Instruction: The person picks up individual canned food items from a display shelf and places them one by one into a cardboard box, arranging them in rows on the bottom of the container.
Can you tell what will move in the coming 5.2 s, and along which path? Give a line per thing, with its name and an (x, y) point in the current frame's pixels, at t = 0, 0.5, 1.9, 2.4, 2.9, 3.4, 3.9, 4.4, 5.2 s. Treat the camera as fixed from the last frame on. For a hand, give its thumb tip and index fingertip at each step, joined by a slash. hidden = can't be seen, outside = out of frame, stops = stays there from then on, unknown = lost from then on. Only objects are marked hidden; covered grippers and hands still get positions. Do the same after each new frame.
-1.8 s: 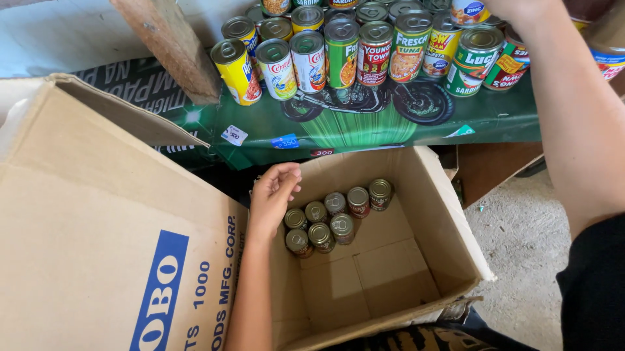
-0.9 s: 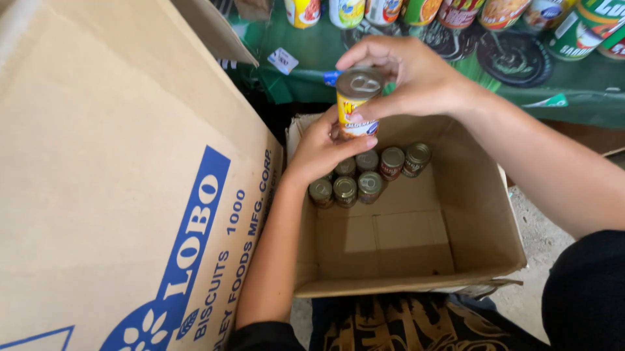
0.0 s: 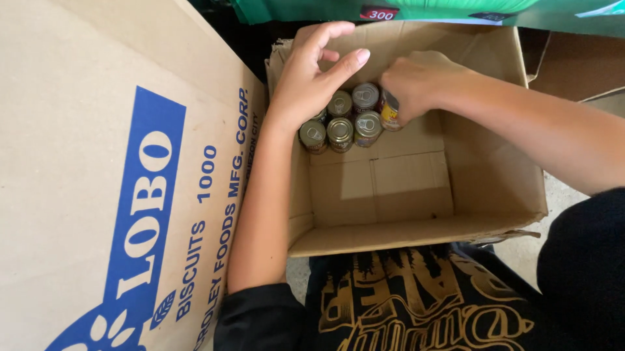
green Lucky sardines can: hidden hidden hidden hidden outside (407, 19) (390, 43) (436, 108) (416, 123)
left hand: (362, 56)/(351, 27) (362, 53)/(352, 26) (348, 67)/(342, 43) (343, 68)/(336, 47) (347, 69)/(340, 46) (385, 92)/(379, 27) (388, 101)/(392, 47) (385, 77)/(381, 28) (383, 65)/(377, 30)
right hand: (405, 126)/(403, 101) (402, 132)/(403, 105) outside unknown

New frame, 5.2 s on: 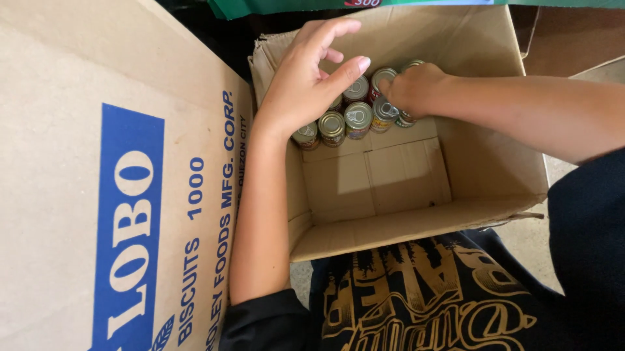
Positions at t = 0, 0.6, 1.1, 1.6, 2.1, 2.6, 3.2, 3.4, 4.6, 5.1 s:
green Lucky sardines can: (405, 116) (419, 109) stops
red Young's Town sardines can: outside outside outside outside outside (372, 33) (325, 15) (341, 46) (309, 158) (297, 166)
left hand: (366, 66)/(358, 28) (349, 68)/(344, 34) (335, 76)/(330, 48) (331, 72)/(325, 45) (346, 80)/(334, 26) (370, 85)/outside (363, 56)/(327, 24) (351, 58)/(323, 10) (307, 1)/(310, 6) outside
right hand: (411, 111)/(399, 90) outside outside outside outside (387, 60)/outside (329, 20)/outside (340, 40)/outside (323, 165)/(318, 155) (306, 107)/(302, 102)

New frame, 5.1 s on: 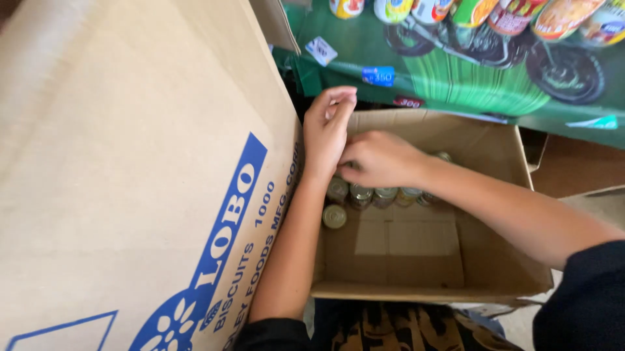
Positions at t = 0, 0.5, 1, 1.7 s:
yellow Argentina corned beef can: (347, 8) (347, 8) outside (349, 63)
left hand: (353, 99)/(356, 92) (353, 89)/(356, 84) (359, 93)/(362, 88) (374, 92)/(347, 63)
right hand: (347, 172)/(344, 168) outside outside (332, 51)/(341, 12)

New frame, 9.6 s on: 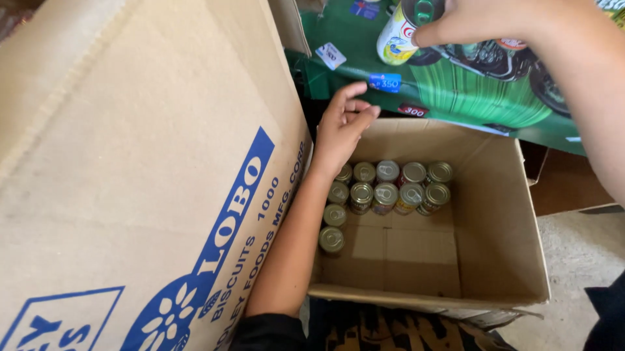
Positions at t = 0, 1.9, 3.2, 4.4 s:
white and yellow-green Century tuna can: (405, 33) (360, 226) stops
white and red Century tuna can: hidden hidden outside (419, 145)
right hand: (422, 41)/(451, 23) (363, 232)/(349, 205) (501, 0)/outside (434, 171)/(413, 129)

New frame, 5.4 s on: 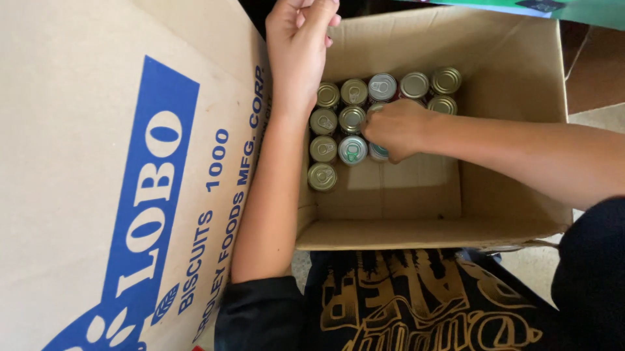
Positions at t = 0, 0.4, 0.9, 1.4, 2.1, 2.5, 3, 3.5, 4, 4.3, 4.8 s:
green and yellow giniling can: outside outside outside outside outside outside outside outside outside (421, 82) (405, 138)
left hand: outside/(334, 4) outside outside outside outside outside outside (396, 9)/outside (404, 53)/outside (376, 11)/outside (381, 6)/outside
right hand: (399, 156)/(381, 133) (388, 151)/(380, 141) (359, 112)/(356, 88) outside outside unknown

